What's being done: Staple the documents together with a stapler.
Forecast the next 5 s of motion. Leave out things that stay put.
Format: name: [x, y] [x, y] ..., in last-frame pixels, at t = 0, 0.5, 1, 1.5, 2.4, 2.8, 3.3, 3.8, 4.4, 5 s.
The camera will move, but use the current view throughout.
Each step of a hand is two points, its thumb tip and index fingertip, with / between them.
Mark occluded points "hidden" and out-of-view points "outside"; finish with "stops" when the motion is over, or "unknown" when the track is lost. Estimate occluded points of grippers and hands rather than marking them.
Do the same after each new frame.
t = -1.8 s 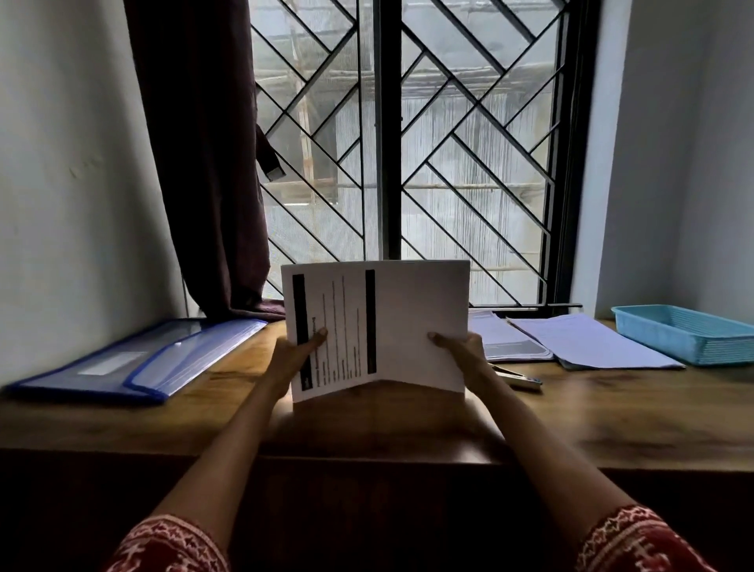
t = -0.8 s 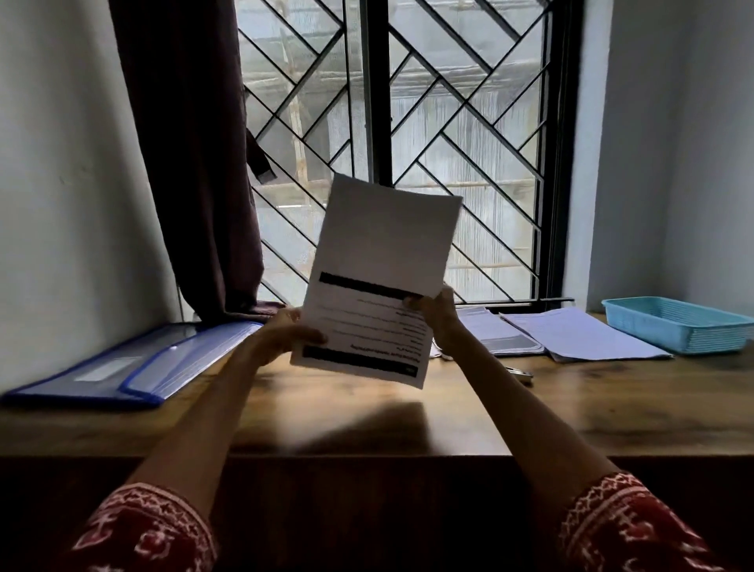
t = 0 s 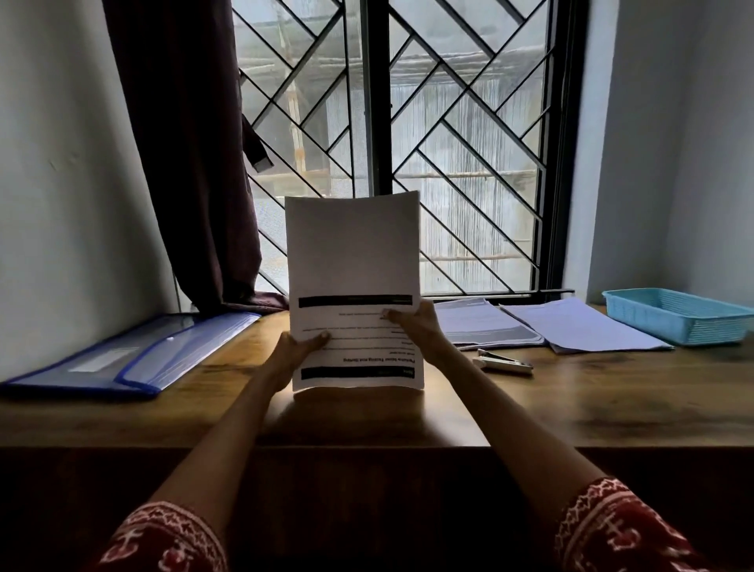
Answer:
paper stack with two thin dark bands: [355, 292] [382, 293] [350, 371] [383, 392] [375, 398] [369, 381] [307, 285] [291, 289] [289, 293] [310, 326]
metal stapler: [503, 363] [503, 363] [503, 363] [503, 363] [503, 363] [503, 363] [469, 322] [350, 345] [337, 352] [345, 349]
left hand: [329, 332]/[325, 327] [314, 309]/[329, 309] [294, 364]/[298, 372] [312, 386]/[310, 394] [308, 392]/[306, 395] [299, 379]/[306, 388] [267, 311]/[269, 320] [263, 320]/[261, 335] [269, 326]/[272, 336] [342, 310]/[349, 325]
right hand: [382, 312]/[383, 306] [386, 318]/[392, 313] [410, 350]/[453, 308] [324, 386]/[338, 370] [412, 393]/[416, 375] [470, 362]/[476, 342] [454, 315]/[466, 320] [338, 336]/[336, 343] [323, 342]/[322, 351] [332, 335]/[326, 338]

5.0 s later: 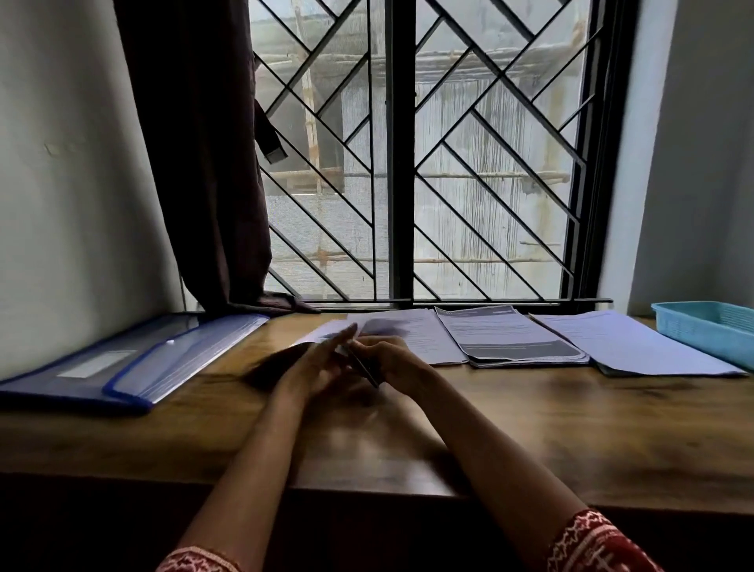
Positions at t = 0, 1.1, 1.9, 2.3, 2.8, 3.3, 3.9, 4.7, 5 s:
paper stack with two thin dark bands: [324, 336] [325, 341] [320, 342] [315, 340] [279, 296] [280, 281] [284, 364] [253, 359] [253, 359]
metal stapler: [363, 364] [384, 353] [457, 373] stops
left hand: [361, 319]/[368, 336] [324, 337]/[355, 356] [246, 374]/[254, 368] [247, 376]/[262, 378] [309, 317]/[280, 311] [196, 244]/[193, 240] [223, 363]/[211, 354] [362, 331]/[352, 328] [364, 347]/[359, 342]
right hand: [349, 347]/[341, 350] [371, 350]/[372, 348] [367, 366]/[362, 346] [297, 381]/[305, 365] [276, 276]/[272, 270] [326, 274]/[344, 264] [322, 371]/[330, 351] [400, 330]/[406, 320] [402, 334]/[406, 326]

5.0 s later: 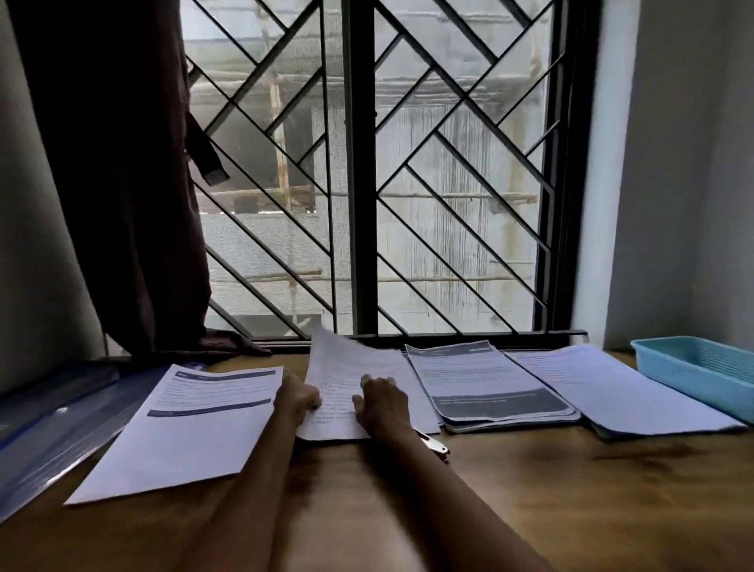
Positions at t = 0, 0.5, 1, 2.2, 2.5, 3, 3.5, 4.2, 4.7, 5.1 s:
paper stack with plain text: [359, 387] [328, 334] [326, 319] [328, 363] [331, 379] [341, 419] [314, 400] [320, 418] [310, 387] [361, 337]
left hand: [315, 406]/[309, 399] [279, 370]/[266, 364] [257, 356]/[255, 348] [246, 305]/[251, 314] [260, 346]/[267, 342] [217, 403]/[211, 379] [190, 403]/[203, 398] [212, 406]/[218, 378] [226, 413]/[229, 401] [269, 388]/[277, 374]
right hand: [359, 390]/[365, 379] [377, 349]/[396, 340] [395, 356]/[391, 346] [392, 333]/[398, 324] [390, 365]/[393, 356] [402, 357]/[390, 342] [426, 351]/[448, 334] [420, 406]/[427, 393] [425, 379]/[450, 381] [385, 373]/[406, 353]

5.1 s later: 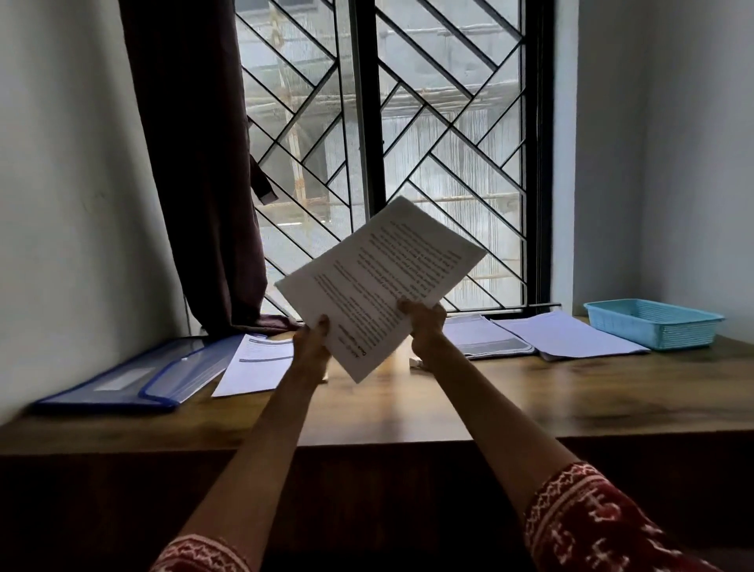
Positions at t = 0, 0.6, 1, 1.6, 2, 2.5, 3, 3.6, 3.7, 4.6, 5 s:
paper stack with plain text: [379, 284] [371, 293] [366, 308] [368, 312] [379, 295] [378, 323] [383, 333] [318, 305] [313, 307] [321, 287] [331, 286]
metal stapler: [418, 364] [418, 364] [418, 364] [418, 364] [418, 364] [418, 364] [418, 364] [418, 364] [421, 350] [369, 339] [369, 342]
left hand: [329, 319]/[332, 312] [330, 307]/[336, 305] [336, 316]/[336, 306] [345, 373]/[340, 365] [356, 329]/[358, 327] [321, 332]/[320, 322] [330, 354]/[331, 347] [303, 348]/[306, 342] [307, 348]/[310, 343] [329, 324]/[333, 319] [335, 321]/[341, 316]
right hand: [394, 309]/[405, 297] [408, 301]/[407, 286] [403, 315]/[402, 305] [401, 348]/[398, 338] [377, 334]/[386, 326] [451, 328]/[452, 308] [451, 349]/[444, 331] [436, 340]/[440, 338] [419, 369]/[429, 359] [369, 355]/[361, 351] [367, 355]/[360, 351]

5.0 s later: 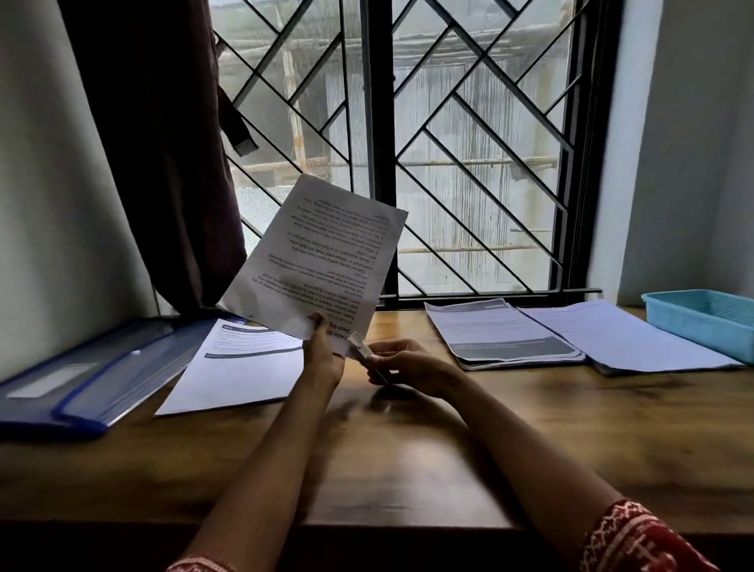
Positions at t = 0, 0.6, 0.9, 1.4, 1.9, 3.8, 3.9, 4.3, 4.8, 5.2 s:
paper stack with plain text: [320, 265] [342, 336] [340, 333] [340, 337] [346, 339] [275, 322] [267, 347] [270, 360] [256, 363] [256, 363]
metal stapler: [370, 360] [380, 357] [382, 360] [386, 362] [426, 370] stops
left hand: [326, 312]/[333, 305] [368, 329]/[370, 336] [370, 332]/[371, 344] [354, 329]/[370, 345] [355, 346]/[361, 351] unknown
right hand: [367, 361]/[357, 355] [378, 360]/[370, 353] [381, 361]/[372, 356] [385, 365]/[378, 359] [422, 338]/[434, 329] [337, 308]/[337, 304] [317, 324]/[323, 318] [309, 341]/[326, 336] [347, 302]/[339, 292] [510, 322]/[505, 312]

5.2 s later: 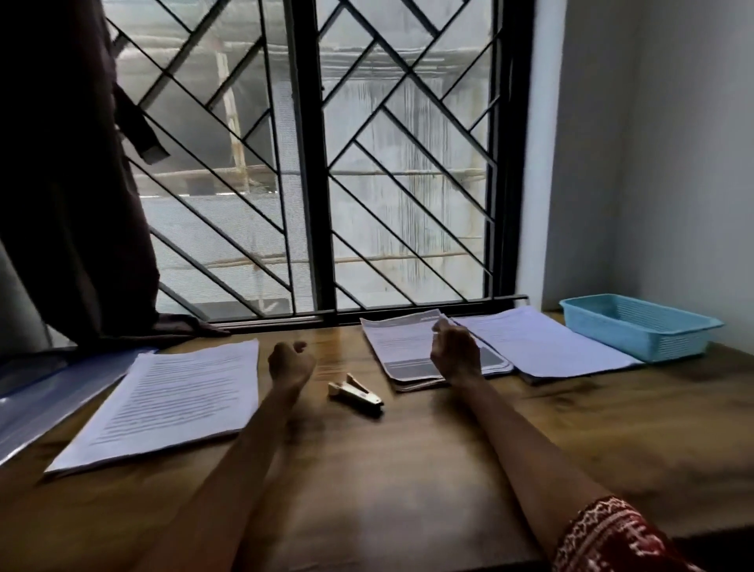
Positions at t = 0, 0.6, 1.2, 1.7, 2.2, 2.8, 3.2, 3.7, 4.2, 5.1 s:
paper stack with wide dark bands, marked 2701: [418, 348] [427, 340] [389, 293] [313, 311] [328, 316] [321, 325] [315, 305] [237, 280] [318, 335] [296, 339]
left hand: [309, 356]/[303, 347] [401, 339]/[383, 349] [338, 351]/[338, 332] [263, 362]/[236, 332] [275, 293]/[250, 281] [271, 286]/[274, 293] [275, 295]/[277, 290] [231, 306]/[230, 312] [203, 341]/[175, 323] [214, 388]/[217, 354]
right hand: [440, 336]/[435, 326] [442, 339]/[445, 344] [438, 318]/[441, 324] [380, 336]/[378, 322] [388, 304]/[384, 288] [375, 290]/[377, 301] [367, 294]/[369, 302] [362, 323]/[366, 329] [394, 353]/[403, 336] [379, 364]/[385, 340]

